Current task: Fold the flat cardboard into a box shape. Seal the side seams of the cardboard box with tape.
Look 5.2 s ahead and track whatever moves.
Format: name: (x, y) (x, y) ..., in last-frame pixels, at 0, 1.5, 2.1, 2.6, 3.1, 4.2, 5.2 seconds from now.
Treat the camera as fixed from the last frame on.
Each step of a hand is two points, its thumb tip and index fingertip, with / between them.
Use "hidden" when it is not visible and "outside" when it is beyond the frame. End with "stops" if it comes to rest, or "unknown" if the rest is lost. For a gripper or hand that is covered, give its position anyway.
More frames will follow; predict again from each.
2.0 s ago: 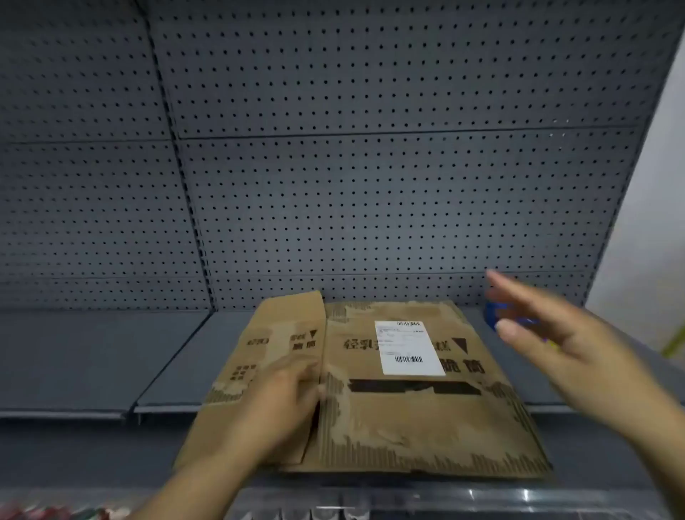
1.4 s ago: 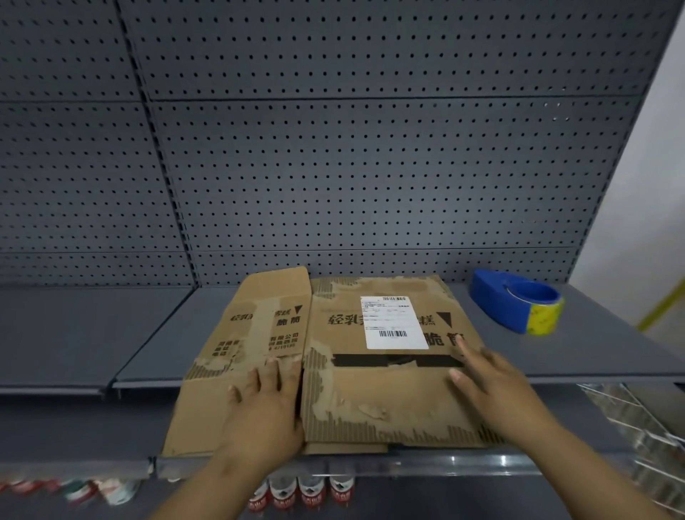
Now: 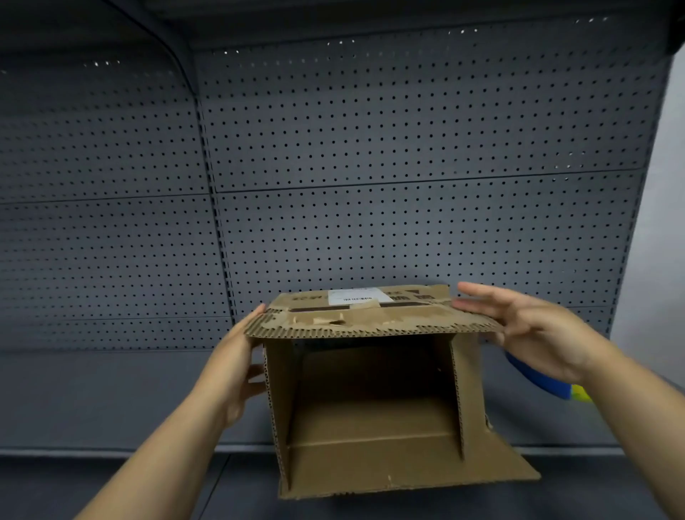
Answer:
brown cardboard box: (375, 386) (384, 381) (379, 381) (377, 376) (380, 375) (367, 359) (368, 362)
blue tape dispenser: (548, 377) (548, 377) (548, 377) (548, 377) (548, 377) (548, 377) (524, 280)
left hand: (265, 313)/(269, 300) (299, 343)/(292, 322) (298, 431)/(295, 321) (324, 359)/(305, 315) (321, 358)/(302, 317) (399, 385)/(402, 337) (386, 386)/(390, 350)
right hand: (507, 339)/(455, 293) (484, 357)/(458, 309) (466, 401)/(444, 317) (447, 378)/(450, 315) (449, 505)/(408, 395) (509, 321)/(527, 300) (517, 318)/(525, 262)

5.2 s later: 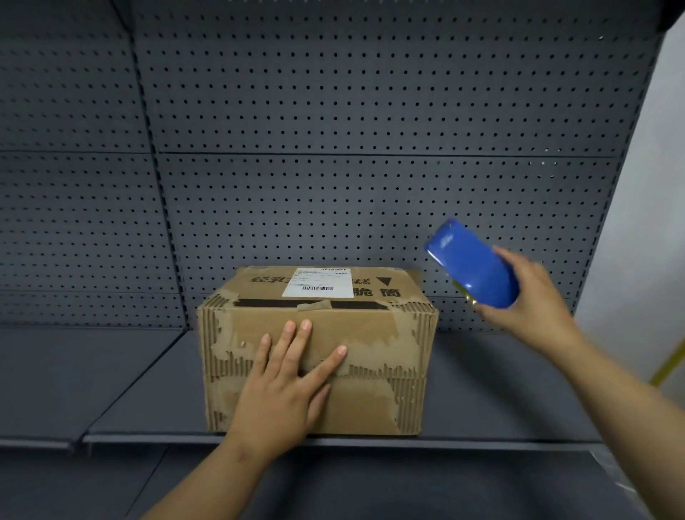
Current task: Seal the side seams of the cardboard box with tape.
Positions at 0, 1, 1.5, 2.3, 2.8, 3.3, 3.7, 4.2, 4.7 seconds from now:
brown cardboard box: (318, 348) (302, 342) (287, 362) stops
blue tape dispenser: (473, 266) (225, 435) (213, 446) (211, 435) (58, 504) hidden hidden hidden outside
left hand: (329, 377)/(337, 338) (262, 437)/(282, 374) (250, 368)/(248, 386) (216, 349)/(217, 354) (177, 345)/(170, 352) (128, 367)/(124, 373) (115, 439)/(110, 455) (67, 475)/(64, 493) (122, 436)/(113, 458)
right hand: (476, 309)/(490, 249) (333, 488)/(311, 367) (325, 482)/(298, 370) (307, 511)/(286, 375) (253, 504)/(234, 366) (254, 510)/(218, 373) outside outside/(320, 518) outside/(284, 461)

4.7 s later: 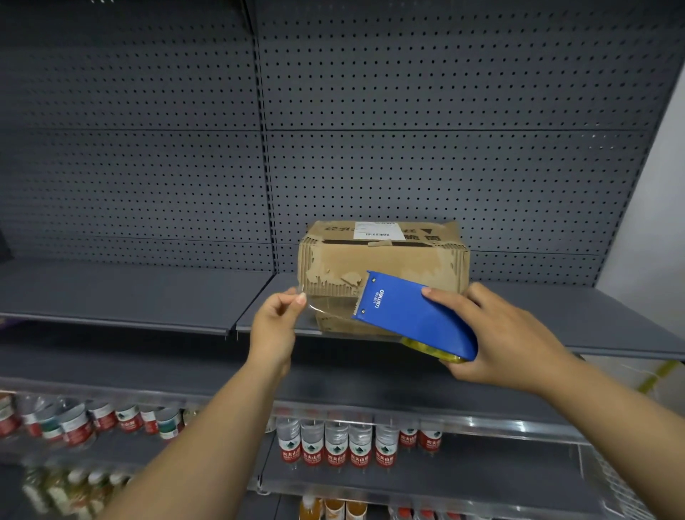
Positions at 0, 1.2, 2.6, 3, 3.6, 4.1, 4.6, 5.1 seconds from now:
brown cardboard box: (383, 277) (383, 277) (383, 277) (383, 277) (395, 267) (393, 265) (398, 268) (403, 266)
blue tape dispenser: (416, 316) (399, 295) (397, 293) (392, 295) (390, 297) (390, 295) (398, 300) (453, 295)
left hand: (306, 296)/(307, 303) (319, 297)/(321, 304) (316, 281)/(320, 284) (315, 280)/(321, 284) (315, 279)/(315, 272) (338, 265)/(311, 255) (345, 273)/(326, 260) (344, 270)/(329, 260)
right hand: (443, 372)/(419, 291) (423, 340)/(406, 281) (416, 346)/(407, 281) (413, 346)/(404, 283) (411, 345)/(403, 282) (411, 341)/(402, 281) (433, 341)/(406, 279) (488, 334)/(461, 272)

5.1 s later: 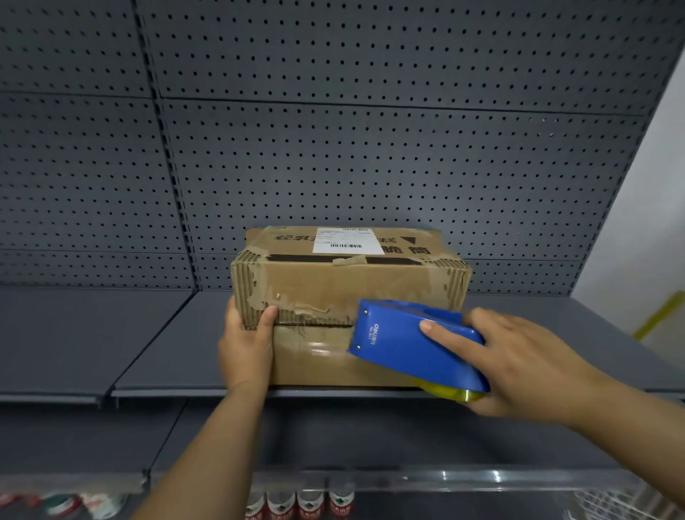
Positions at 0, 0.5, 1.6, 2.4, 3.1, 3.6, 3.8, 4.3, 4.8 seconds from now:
blue tape dispenser: (420, 347) (443, 343) (446, 339) (521, 332) (527, 321) (514, 322) (517, 326) (553, 334) (528, 312)
left hand: (269, 305)/(250, 290) (267, 306)/(232, 282) (363, 314)/(361, 273) (368, 318)/(363, 276) (366, 317)/(362, 277) (399, 328)/(425, 290) (426, 326)/(440, 291) (433, 321)/(448, 289) (432, 319)/(445, 287)
right hand: (468, 405)/(430, 315) (494, 405)/(445, 336) (506, 402)/(449, 324) (562, 379)/(522, 319) (566, 357)/(531, 323) (549, 360)/(517, 320) (547, 363)/(517, 319) (597, 374)/(563, 318) (585, 354)/(528, 314)

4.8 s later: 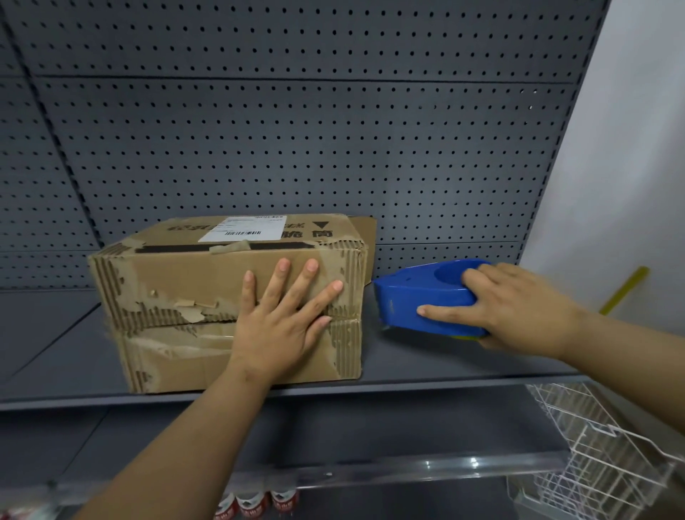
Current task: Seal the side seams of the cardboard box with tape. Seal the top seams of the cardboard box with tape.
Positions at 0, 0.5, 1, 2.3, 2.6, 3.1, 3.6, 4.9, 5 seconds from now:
blue tape dispenser: (433, 299) (417, 315) (418, 316) (427, 323) (445, 335) (417, 326) (448, 309) (362, 158) (317, 148)
left hand: (330, 311)/(338, 277) (328, 321)/(337, 287) (330, 321)/(337, 285) (329, 319)/(339, 287) (330, 317)/(340, 284) (329, 317)/(338, 284) (329, 316)/(338, 283) (317, 308)/(316, 271) (220, 223)/(230, 201)
right hand: (490, 341)/(430, 301) (453, 373)/(405, 321) (460, 367)/(412, 320) (484, 370)/(425, 333) (512, 390)/(443, 343) (439, 343)/(386, 321) (460, 331)/(419, 294) (363, 221)/(361, 123) (319, 216)/(315, 109)

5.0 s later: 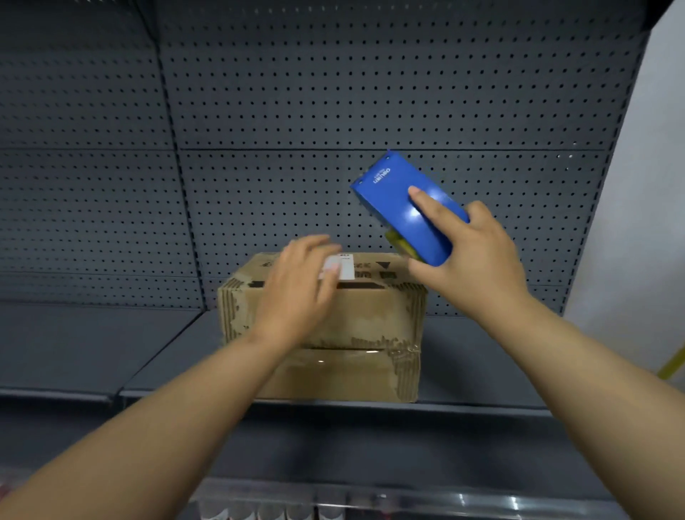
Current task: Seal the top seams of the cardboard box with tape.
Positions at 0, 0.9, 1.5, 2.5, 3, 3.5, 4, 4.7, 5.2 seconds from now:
blue tape dispenser: (410, 209) (193, 235) (106, 306) (124, 357) (170, 378) (186, 367) (185, 371) (186, 373) (181, 367)
left hand: (337, 257)/(337, 242) (178, 177)/(182, 192) (140, 237)/(137, 236) (173, 275)/(172, 277) (219, 260)/(221, 270) (232, 264)/(237, 274) (231, 274)/(234, 270) (228, 289)/(246, 282) (229, 289)/(252, 281)
right hand: (407, 255)/(411, 185) (195, 289)/(197, 212) (76, 322)/(167, 242) (78, 394)/(97, 375) (125, 411)/(158, 391) (154, 378)/(171, 373) (151, 381)/(177, 377) (141, 402)/(233, 338) (150, 408)/(209, 347)

